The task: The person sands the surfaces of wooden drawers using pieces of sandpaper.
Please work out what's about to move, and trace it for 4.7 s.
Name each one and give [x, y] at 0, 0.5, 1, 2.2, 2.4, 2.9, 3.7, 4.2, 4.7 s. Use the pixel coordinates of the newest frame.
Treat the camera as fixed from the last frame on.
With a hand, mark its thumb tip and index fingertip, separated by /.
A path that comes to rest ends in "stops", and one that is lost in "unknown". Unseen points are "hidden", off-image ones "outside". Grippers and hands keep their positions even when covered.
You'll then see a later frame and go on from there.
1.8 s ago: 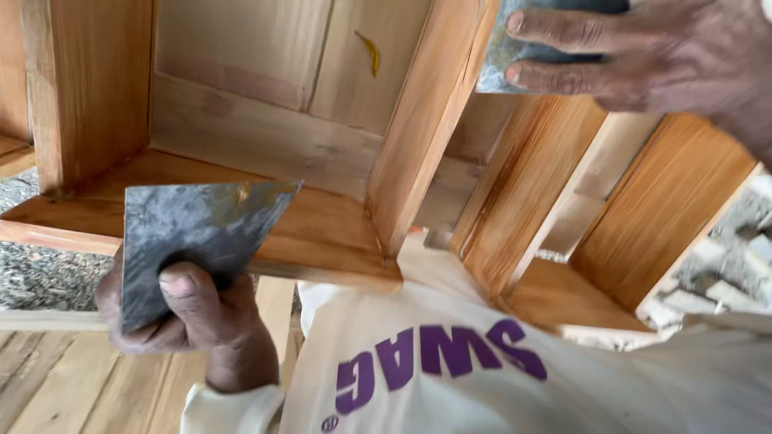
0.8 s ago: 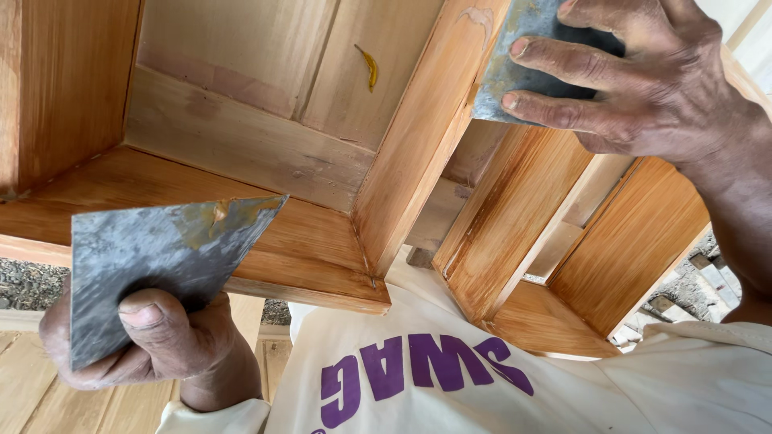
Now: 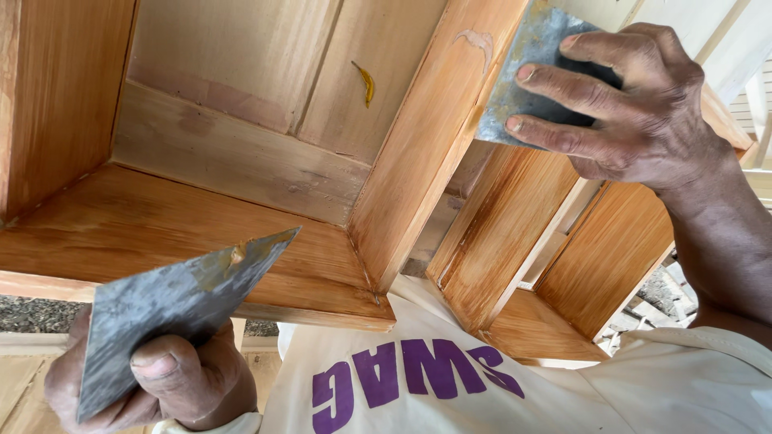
angled metal scraper blade: [169, 307] [183, 327] [227, 321] [206, 302] [141, 225] hidden hidden hidden hidden
rectangular metal scraper blade: [540, 77] [538, 62] [559, 74] [471, 192] [550, 263] [43, 298] hidden hidden hidden
left hand: [165, 326]/[164, 300] [143, 344]/[185, 295] [156, 352]/[181, 311] [171, 314]/[162, 279] [72, 254]/[120, 227] unknown
right hand: [536, 117]/[508, 125] [537, 100]/[504, 111] [559, 100]/[533, 93] [501, 176]/[506, 168] [492, 309]/[449, 236] [169, 307]/[17, 336] unknown

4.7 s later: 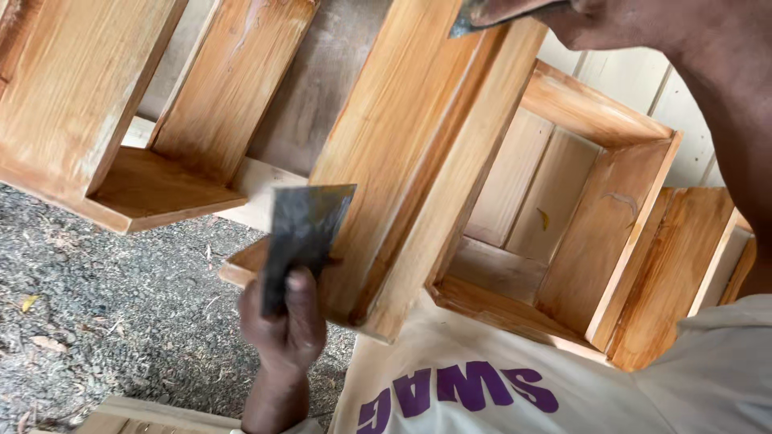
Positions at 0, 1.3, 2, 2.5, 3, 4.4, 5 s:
angled metal scraper blade: [302, 235] [322, 253] [326, 250] [326, 252] [323, 254] [329, 266] [330, 267]
rectangular metal scraper blade: [489, 14] [476, 20] [472, 49] outside outside outside outside
left hand: [298, 273]/[295, 234] [321, 271]/[315, 228] [326, 266]/[315, 228] [323, 273]/[314, 230] [321, 276]/[311, 234] [339, 311]/[314, 253] [340, 315]/[311, 259]
right hand: [546, 23]/[502, 16] [501, 60]/[469, 67] [489, 95]/[455, 95] [528, 19]/[492, 36] [557, 4]/[507, 15] outside outside

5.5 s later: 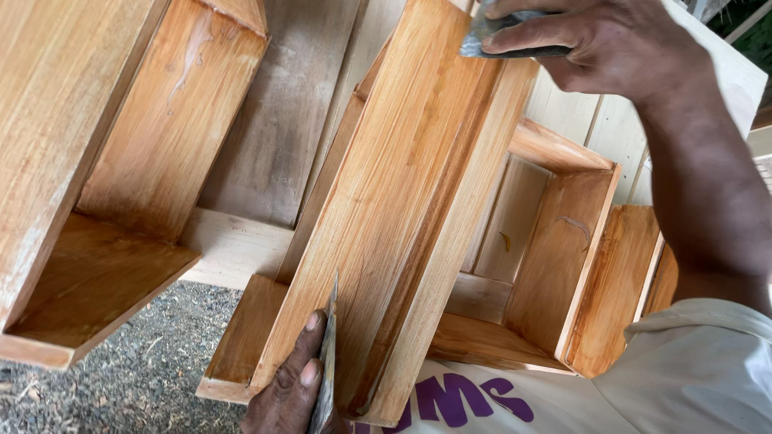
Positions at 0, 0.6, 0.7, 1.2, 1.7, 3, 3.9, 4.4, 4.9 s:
angled metal scraper blade: [327, 359] [331, 365] [329, 370] [331, 370] [336, 371] [324, 402] [307, 419] [294, 359] [325, 425]
rectangular metal scraper blade: [504, 30] [501, 52] [495, 52] [465, 85] [454, 129] hidden hidden [597, 388] outside
left hand: [334, 403]/[316, 353] [328, 382]/[319, 351] [329, 381]/[317, 346] [332, 388]/[321, 352] [338, 385]/[322, 350] [323, 408]/[322, 369] [313, 428]/[310, 370] [282, 405]/[298, 364] outside/[306, 431]
right hand: [542, 51]/[497, 43] [529, 72]/[494, 72] [518, 77]/[484, 75] [514, 109]/[465, 116] [483, 174]/[444, 178] [481, 131]/[469, 97] [434, 287]/[390, 266] [603, 406]/[574, 366] outside

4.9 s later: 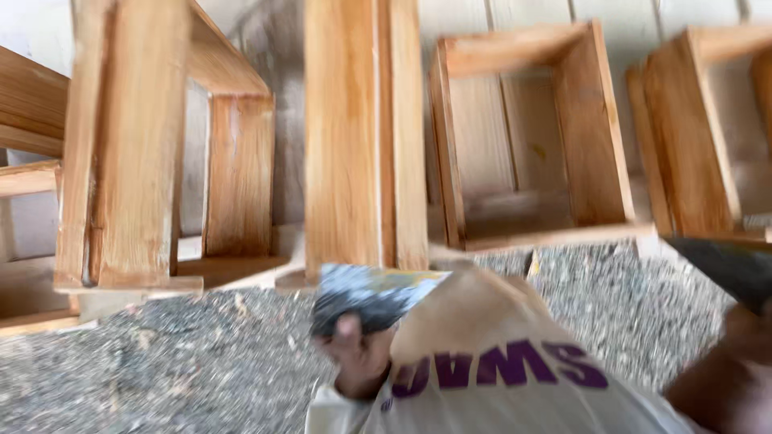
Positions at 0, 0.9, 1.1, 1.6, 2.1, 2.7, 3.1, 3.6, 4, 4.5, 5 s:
angled metal scraper blade: [368, 295] [469, 349] [451, 362] outside outside outside [428, 382] [367, 365] [370, 355] [333, 417] outside
rectangular metal scraper blade: [724, 265] [513, 357] [491, 356] outside outside [446, 415] [454, 385] [455, 324] [455, 310] [401, 346] [288, 389]
left hand: [366, 314]/[352, 299] [463, 354]/[460, 342] [435, 369]/[431, 354] outside/[415, 427] outside [366, 428]/[373, 417] [410, 367]/[419, 360] [352, 358]/[365, 354] [354, 357]/[361, 343] [325, 431]/[319, 415] outside
right hand: [755, 281]/[768, 252] [524, 373]/[527, 363] [502, 365]/[495, 354] outside/[449, 420] outside [461, 406]/[457, 389] [454, 369]/[451, 357] [459, 330]/[456, 312] [456, 314]/[446, 305] [399, 346]/[394, 337] [285, 388]/[287, 375]

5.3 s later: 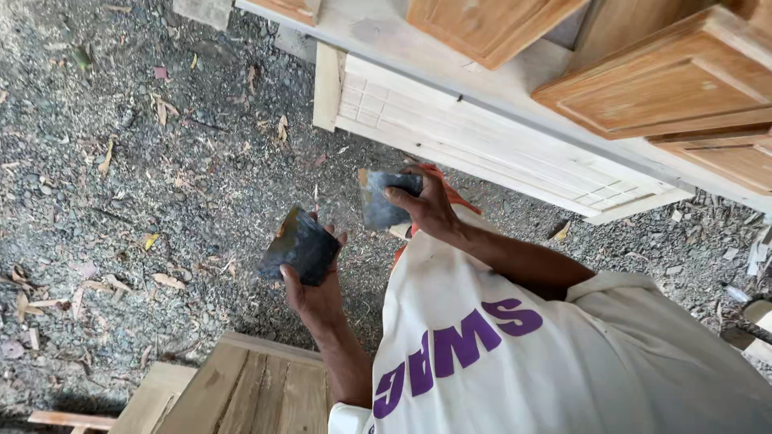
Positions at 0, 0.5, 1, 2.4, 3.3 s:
angled metal scraper blade: [300, 247] [177, 181] [55, 101] outside outside
rectangular metal scraper blade: [387, 199] [256, 150] [51, 10] outside outside
left hand: [281, 267]/[287, 225] [140, 200]/[171, 163] [23, 130]/[79, 100] outside outside
right hand: [389, 193]/[393, 186] [258, 140]/[267, 134] outside outside outside

